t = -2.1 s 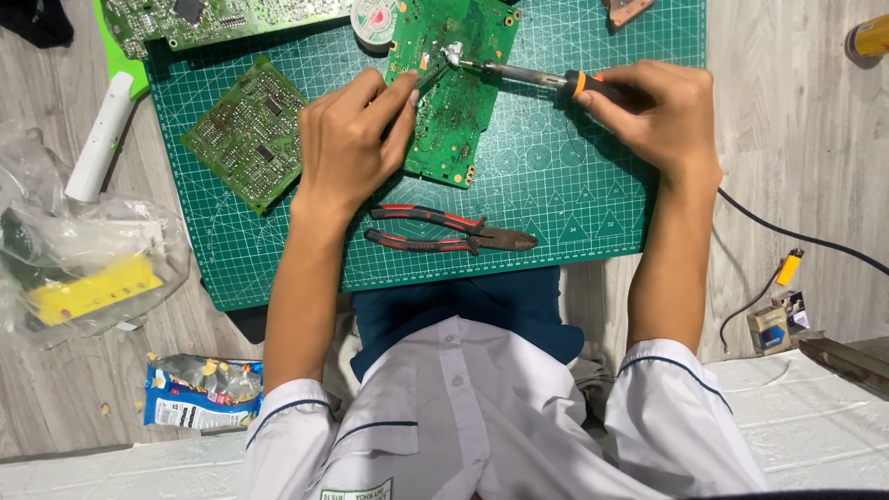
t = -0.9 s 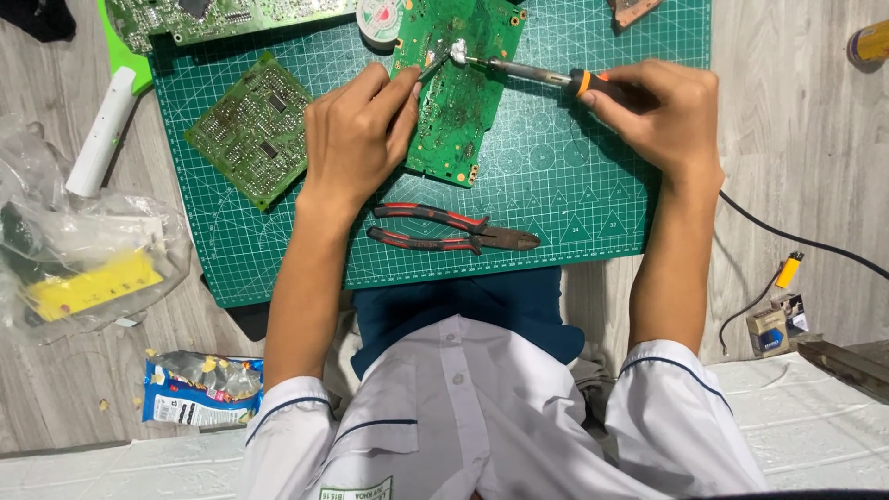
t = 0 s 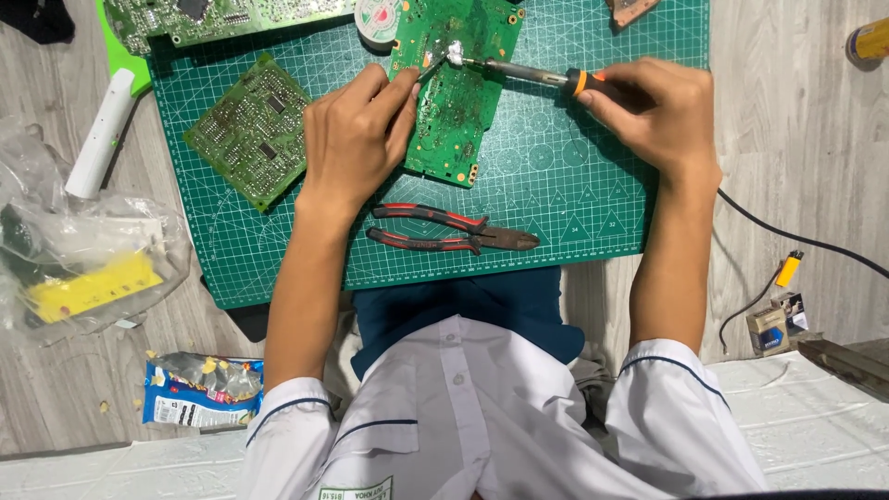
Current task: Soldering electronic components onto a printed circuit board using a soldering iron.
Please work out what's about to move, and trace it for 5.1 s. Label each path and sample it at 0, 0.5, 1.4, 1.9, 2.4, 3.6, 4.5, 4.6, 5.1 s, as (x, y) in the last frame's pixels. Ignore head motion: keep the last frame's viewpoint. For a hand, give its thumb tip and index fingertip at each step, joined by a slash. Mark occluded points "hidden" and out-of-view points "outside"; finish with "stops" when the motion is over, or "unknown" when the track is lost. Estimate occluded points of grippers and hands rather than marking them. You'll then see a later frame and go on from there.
left hand: (409, 85)/(413, 71) (407, 81)/(410, 71) (409, 82)/(416, 74) (410, 81)/(416, 73) (408, 78)/(411, 67) (391, 84)/(397, 69) stops

